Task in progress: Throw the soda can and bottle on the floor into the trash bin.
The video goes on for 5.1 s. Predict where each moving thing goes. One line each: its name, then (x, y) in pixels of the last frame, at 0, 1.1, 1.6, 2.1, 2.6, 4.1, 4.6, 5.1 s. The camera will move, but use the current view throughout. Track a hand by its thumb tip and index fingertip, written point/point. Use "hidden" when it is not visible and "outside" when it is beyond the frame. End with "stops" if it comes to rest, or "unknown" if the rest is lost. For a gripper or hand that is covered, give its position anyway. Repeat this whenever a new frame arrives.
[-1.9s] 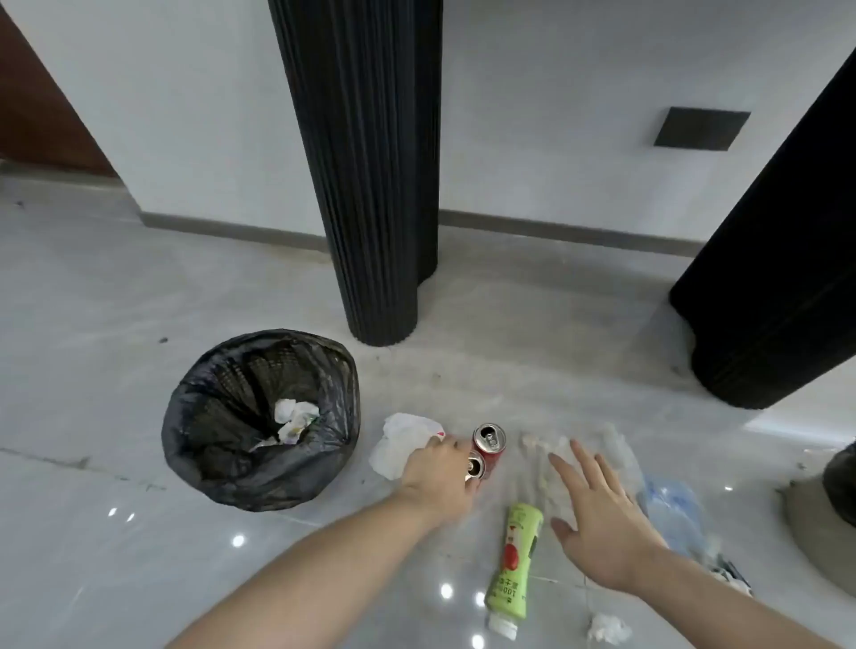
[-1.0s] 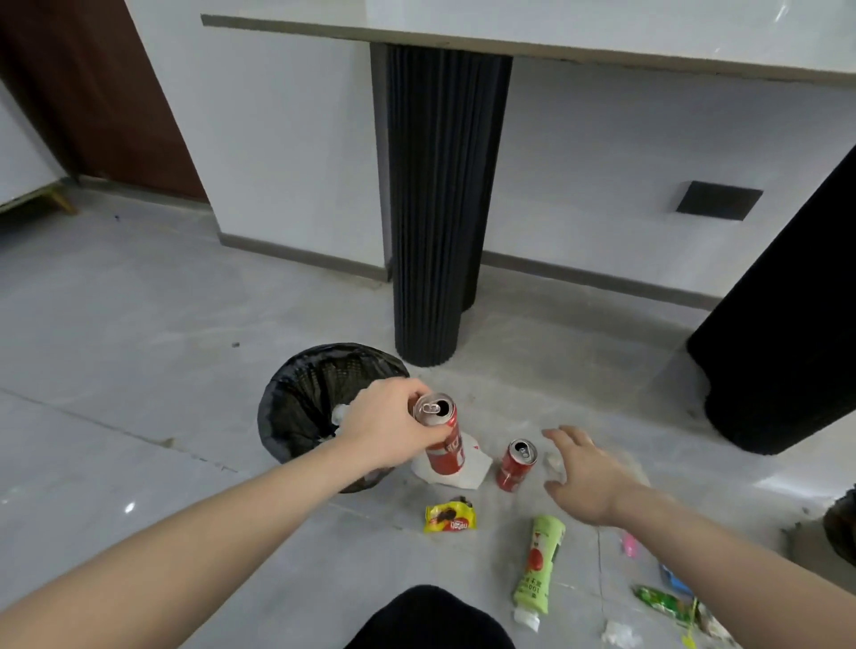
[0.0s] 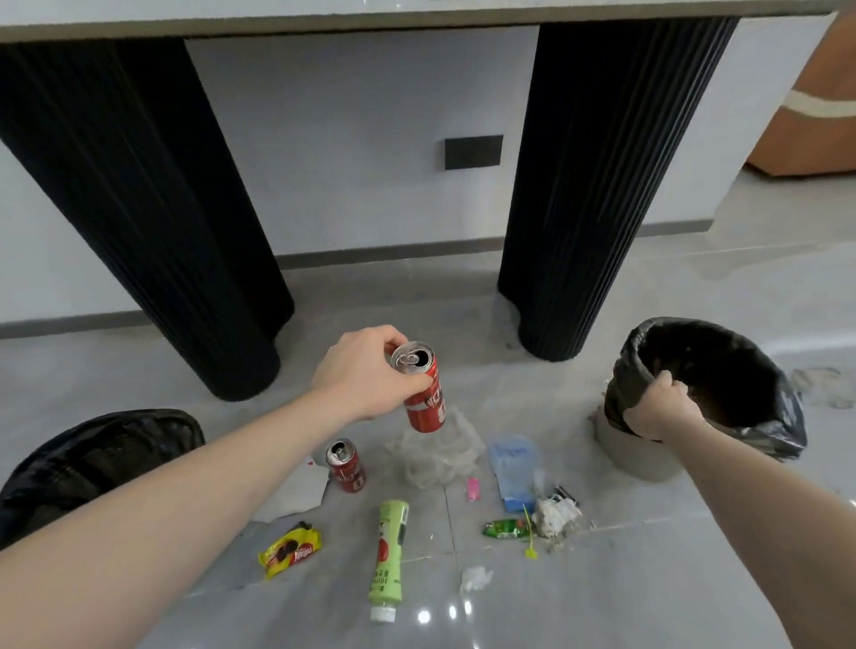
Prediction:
red soda can: (421, 387) (401, 408) (508, 425) (496, 493) stops
red soda can: (345, 466) (345, 466) (345, 466) (345, 466) (350, 465) (275, 415) (314, 436) (347, 430)
light green drink bottle: (389, 558) (389, 558) (389, 558) (389, 558) (389, 558) (327, 480) (472, 480) (492, 529)
grey trash bin with black liner: (702, 397) (528, 470) (538, 472) (523, 468) stops
left hand: (430, 376)/(411, 352) (406, 402)/(389, 368) (508, 439)/(499, 410) (329, 406)/(336, 388) (324, 488)/(348, 433) (254, 426)/(247, 377) (297, 445)/(291, 395) (336, 437)/(332, 391)
right hand: (624, 408)/(667, 385) (477, 535)/(483, 516) (568, 476)/(561, 465) (495, 435)/(482, 436) (392, 501)/(376, 487) (374, 477)/(380, 427) (493, 450)/(499, 404) (529, 484)/(518, 452)

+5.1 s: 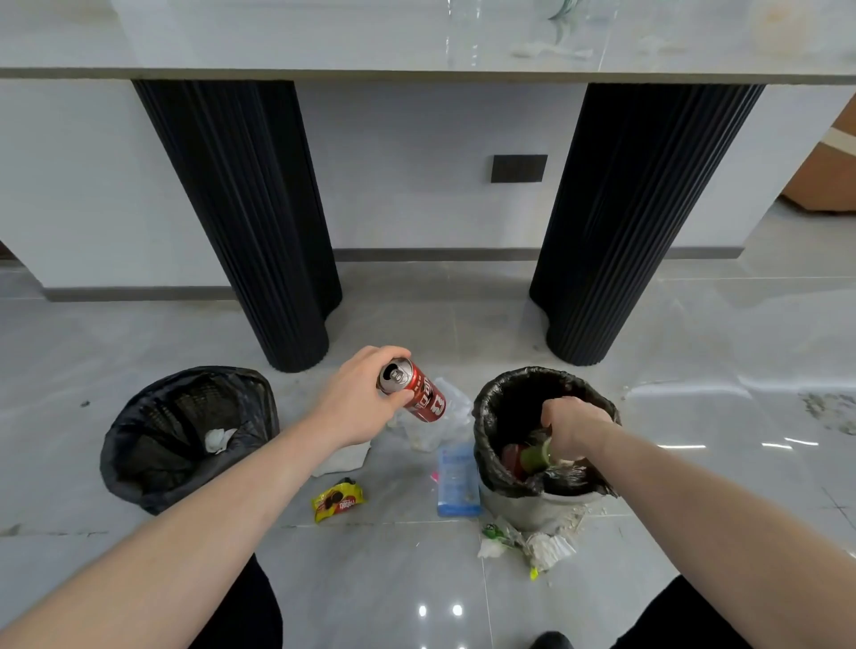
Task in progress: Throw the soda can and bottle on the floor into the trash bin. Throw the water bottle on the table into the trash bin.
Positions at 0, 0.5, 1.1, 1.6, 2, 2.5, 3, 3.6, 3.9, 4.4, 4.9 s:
red soda can: (412, 389) (513, 393) (521, 421) (520, 443) stops
light green drink bottle: (538, 455) (554, 467) stops
left hand: (409, 390)/(407, 354) (523, 393)/(520, 356) (529, 425)/(530, 385) (514, 481)/(520, 478) (488, 504)/(490, 505) (479, 448)/(487, 444) (392, 252)/(402, 207) (375, 19)/(379, 2) (395, 7)/outside outside outside
right hand: (557, 449)/(548, 426) (581, 480)/(580, 452) (604, 474)/(617, 477) (639, 500)/(645, 499) (658, 530)/(650, 504) (636, 454)/(639, 468) (518, 271)/(510, 225) (482, 8)/outside (508, 0)/outside outside outside

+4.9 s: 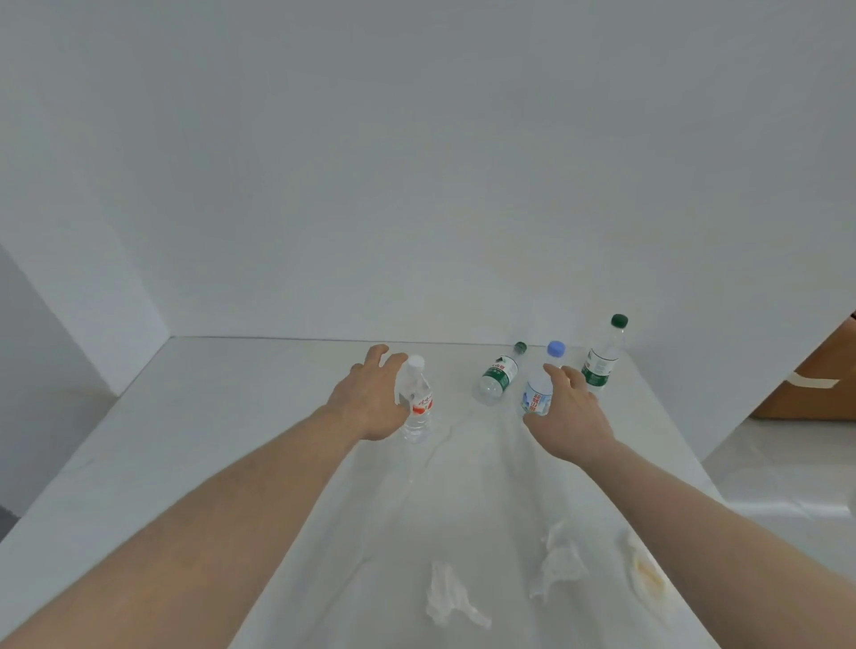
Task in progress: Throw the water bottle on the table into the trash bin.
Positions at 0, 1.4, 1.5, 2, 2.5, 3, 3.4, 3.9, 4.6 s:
white-capped water bottle with red label: (416, 396) (347, 601) outside outside outside outside outside outside outside
blue-capped water bottle: (542, 383) (519, 561) outside outside outside outside stops
left hand: (402, 402)/(402, 354) (352, 611)/(357, 579) outside outside outside outside outside outside outside
right hand: (530, 415)/(549, 368) (558, 571)/(572, 554) outside outside outside outside outside outside outside

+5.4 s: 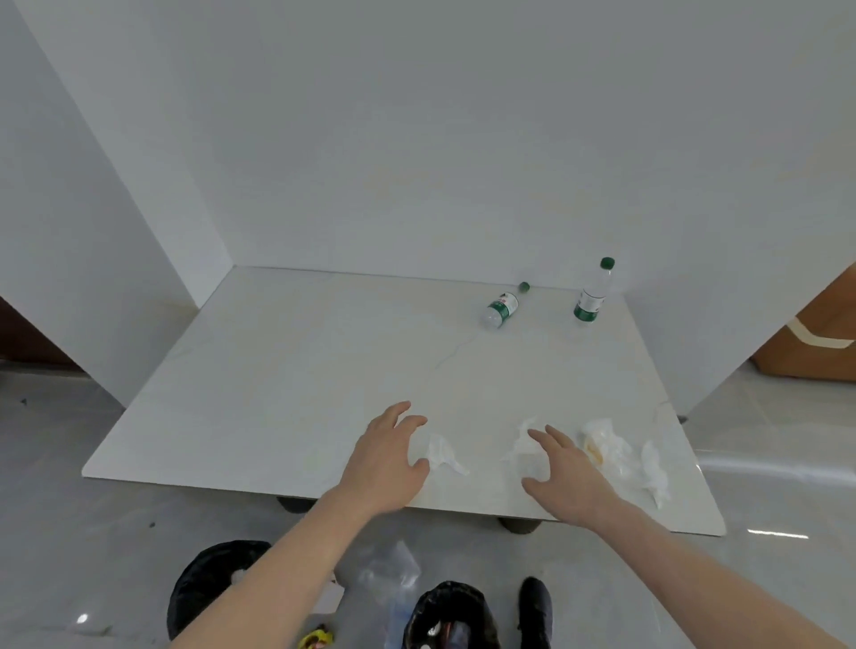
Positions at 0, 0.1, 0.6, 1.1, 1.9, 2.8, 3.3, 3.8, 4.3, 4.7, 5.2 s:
green-capped water bottle: (504, 308) (504, 308) (504, 308) (504, 306) (435, 394) (327, 638) outside outside (423, 611) (430, 586) (431, 598)
green-capped water bottle: (594, 292) (594, 292) (594, 292) (591, 295) (552, 338) (496, 629) outside outside (450, 637) outside outside
left hand: (423, 456)/(423, 415) (444, 422)/(441, 387) (506, 317)/(499, 303) (518, 315)/(512, 307) (448, 393)/(420, 386) outside/(340, 646) outside/(353, 642) outside/(396, 624) (420, 633)/(423, 593) (422, 616)/(425, 578) (412, 630)/(419, 587)
right hand: (528, 478)/(532, 429) (543, 445)/(548, 399) (606, 304)/(614, 270) (596, 275)/(593, 265) (565, 321)/(566, 309) (504, 630)/(508, 609) outside outside/(450, 644) (446, 648)/(444, 640) (450, 617)/(445, 619) (433, 615)/(434, 611)

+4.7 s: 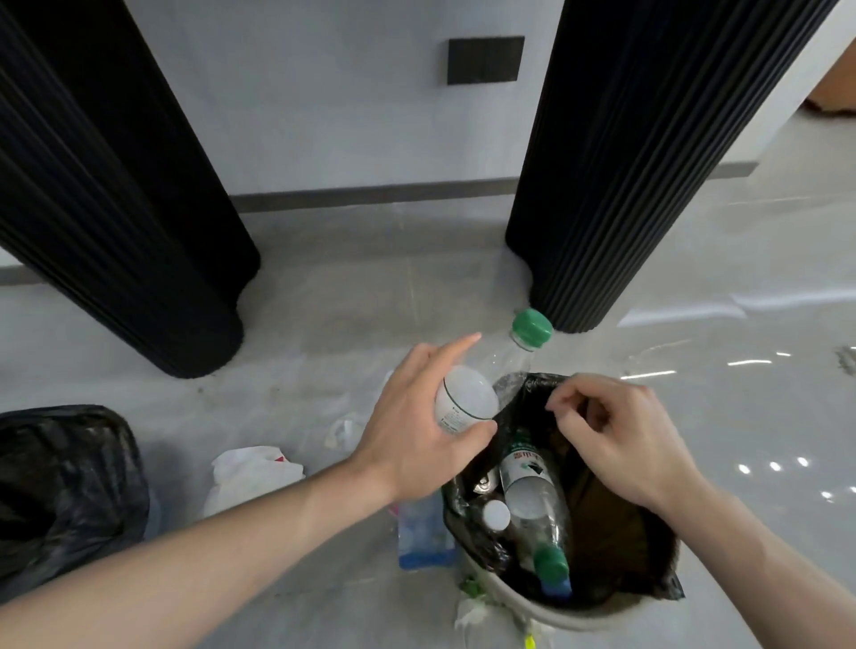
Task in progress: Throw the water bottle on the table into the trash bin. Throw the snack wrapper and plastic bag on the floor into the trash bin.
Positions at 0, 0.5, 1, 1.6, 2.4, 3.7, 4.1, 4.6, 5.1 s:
grey trash bin with black liner: (562, 506) (562, 506) (562, 506) (557, 503) (562, 490) (537, 462) stops
mesh trash bin with black liner: (67, 495) (67, 495) (67, 495) (67, 495) (67, 495) (67, 555) (52, 562) stops
green-capped water bottle: (479, 388) (491, 396) (536, 424) (587, 455) stops
yellow and red snack wrapper: (261, 562) (261, 562) (261, 562) (261, 562) (261, 562) (261, 562) (261, 562) (262, 575) (78, 555)
white paper wrapper: (251, 478) (251, 478) (251, 478) (251, 478) (251, 478) (251, 478) (251, 478) (260, 486) (191, 419)
left hand: (488, 423)/(478, 335) (474, 456)/(469, 352) (302, 542)/(315, 435) (127, 611)/(170, 512) (51, 596)/(96, 508) outside/(75, 623) (262, 628)/(258, 576) (239, 639)/(249, 583) outside/(57, 573)
right hand: (560, 410)/(552, 415) (536, 388)/(539, 378) (535, 468)/(541, 471) (440, 593)/(419, 526) (484, 545)/(461, 511) (288, 595)/(278, 537) (298, 523)/(292, 483) (284, 514)/(284, 487) (260, 459)/(233, 432)

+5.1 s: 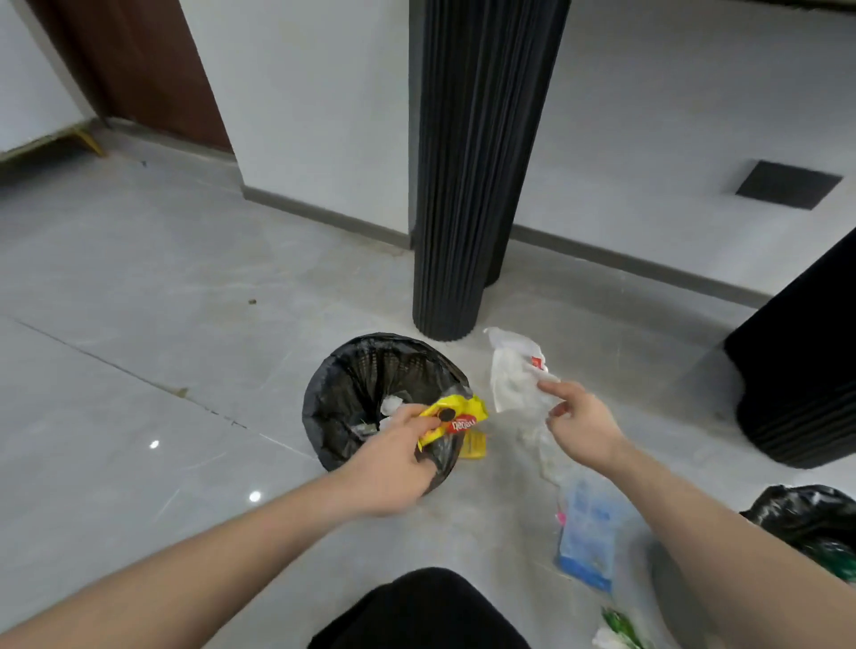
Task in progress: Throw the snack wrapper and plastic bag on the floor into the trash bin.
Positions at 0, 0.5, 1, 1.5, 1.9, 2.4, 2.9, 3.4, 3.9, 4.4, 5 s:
yellow and red snack wrapper: (452, 418) (379, 434) hidden hidden hidden hidden hidden hidden hidden hidden hidden
white paper wrapper: (516, 371) (442, 354) (419, 389) (398, 419) (398, 419) (398, 419) (398, 419) (398, 419) (398, 419) (398, 419) hidden
small yellow foil packet: (472, 444) (472, 444) (472, 444) (472, 444) (472, 444) (482, 441) (479, 451) (474, 371) (372, 435) stops
clear plastic bag: (548, 448) (548, 448) (548, 448) (548, 448) (574, 448) (566, 448) (555, 446) (558, 436) (573, 381) (418, 338) (373, 404)
left hand: (427, 459)/(437, 421) (343, 397)/(366, 390) (431, 392)/(445, 395) (511, 507)/(498, 473) (506, 489)/(490, 457) (493, 475)/(505, 442) (489, 474)/(513, 454) (488, 394)/(497, 347) (402, 384)/(398, 330) (342, 318)/(356, 286) (324, 356)/(335, 324)
right hand: (561, 419)/(540, 393) (488, 389)/(469, 362) (524, 403)/(495, 392) (616, 475)/(625, 458) (623, 452)/(640, 462) (619, 450)/(627, 461) (609, 453)/(611, 468) (602, 443)/(610, 442) (606, 362)/(615, 356) (447, 308)/(460, 298) (381, 360)/(399, 349)

